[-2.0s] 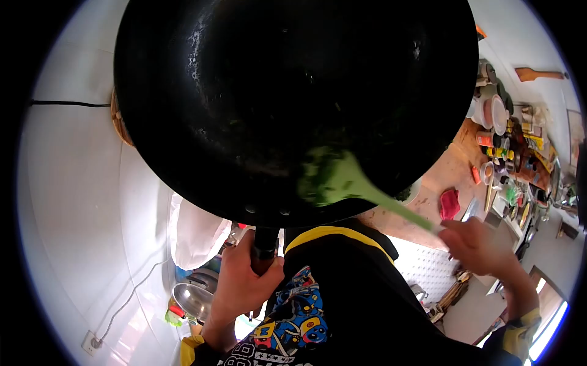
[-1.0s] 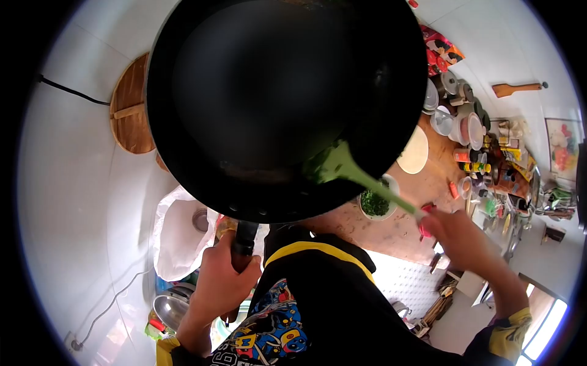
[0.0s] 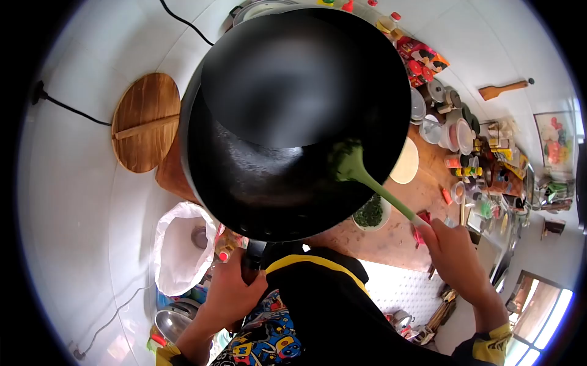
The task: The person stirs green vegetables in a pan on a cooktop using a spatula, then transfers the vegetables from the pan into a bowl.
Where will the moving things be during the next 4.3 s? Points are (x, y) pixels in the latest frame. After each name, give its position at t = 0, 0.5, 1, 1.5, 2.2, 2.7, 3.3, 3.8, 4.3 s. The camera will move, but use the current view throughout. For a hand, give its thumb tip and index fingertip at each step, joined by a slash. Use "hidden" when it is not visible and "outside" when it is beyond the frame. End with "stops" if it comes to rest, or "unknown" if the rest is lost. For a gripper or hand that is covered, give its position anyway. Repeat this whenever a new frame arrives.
black wok: (293, 121) (284, 117) (265, 114) (278, 116) (281, 114) (291, 112) (361, 150) (367, 174) (369, 181)
green spatula: (369, 180) (319, 199) (304, 199) (304, 199) (336, 203) (347, 187) (389, 196) (379, 226) (375, 230)
left hand: (263, 273)/(250, 264) (256, 265)/(247, 253) (232, 261)/(228, 253) (228, 256)/(221, 248) (244, 260)/(233, 249) (252, 259)/(242, 246) (311, 264)/(303, 253) (343, 265)/(339, 262) (342, 264)/(340, 256)
right hand: (423, 229)/(432, 240) (385, 243)/(391, 261) (385, 229)/(404, 254) (386, 217)/(399, 236) (406, 219)/(422, 234) (394, 232)/(402, 247) (404, 247)/(402, 259) (393, 256)/(389, 257) (393, 251)/(390, 257)

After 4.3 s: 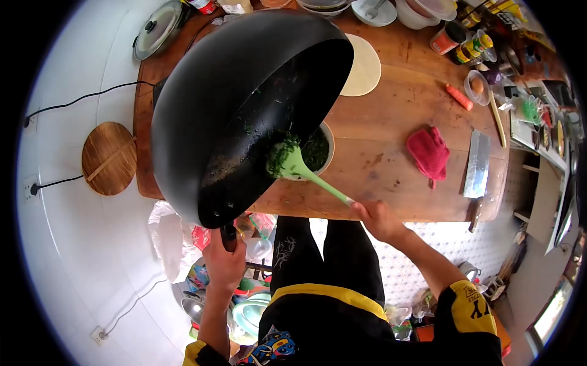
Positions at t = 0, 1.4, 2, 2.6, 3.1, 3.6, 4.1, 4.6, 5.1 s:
black wok: (246, 114) (243, 103) (242, 110) (210, 110) (203, 98) (232, 97) (249, 108) (249, 109) (253, 116)
green spatula: (310, 176) (332, 176) (308, 157) (294, 157) (278, 173) (294, 159) (279, 167) (284, 182) (301, 168)
left hand: (237, 235)/(228, 225) (249, 238)/(243, 239) (239, 247)/(232, 247) (206, 254)/(199, 256) (211, 256)/(200, 254) (218, 244)/(209, 243) (215, 236)/(207, 208) (215, 239)/(205, 211) (210, 242)/(201, 225)
right hand: (353, 204)/(357, 213) (367, 220)/(368, 225) (347, 206)/(352, 209) (338, 196)/(338, 202) (325, 214)/(321, 227) (339, 202)/(338, 216) (329, 200)/(336, 220) (338, 209)/(345, 222) (345, 203)/(345, 210)

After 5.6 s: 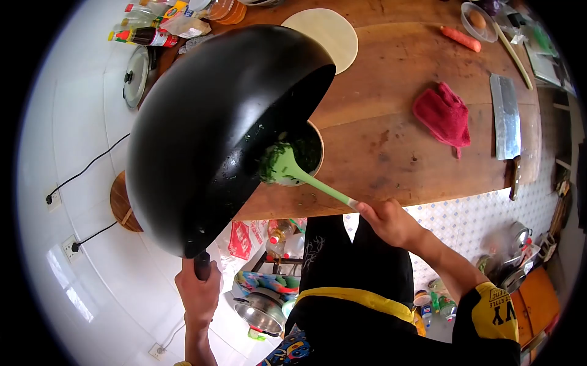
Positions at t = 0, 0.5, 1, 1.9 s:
black wok: (222, 133) (221, 128) (218, 119) (229, 150)
green spatula: (305, 178) (273, 191) (273, 186) (313, 183)
left hand: (211, 265)/(196, 239) (214, 263)/(201, 242) (210, 264)/(198, 244) (213, 287)/(200, 276)
right hand: (356, 202)/(360, 216) (339, 210)/(352, 221) (336, 208)/(353, 222) (361, 221)/(366, 223)

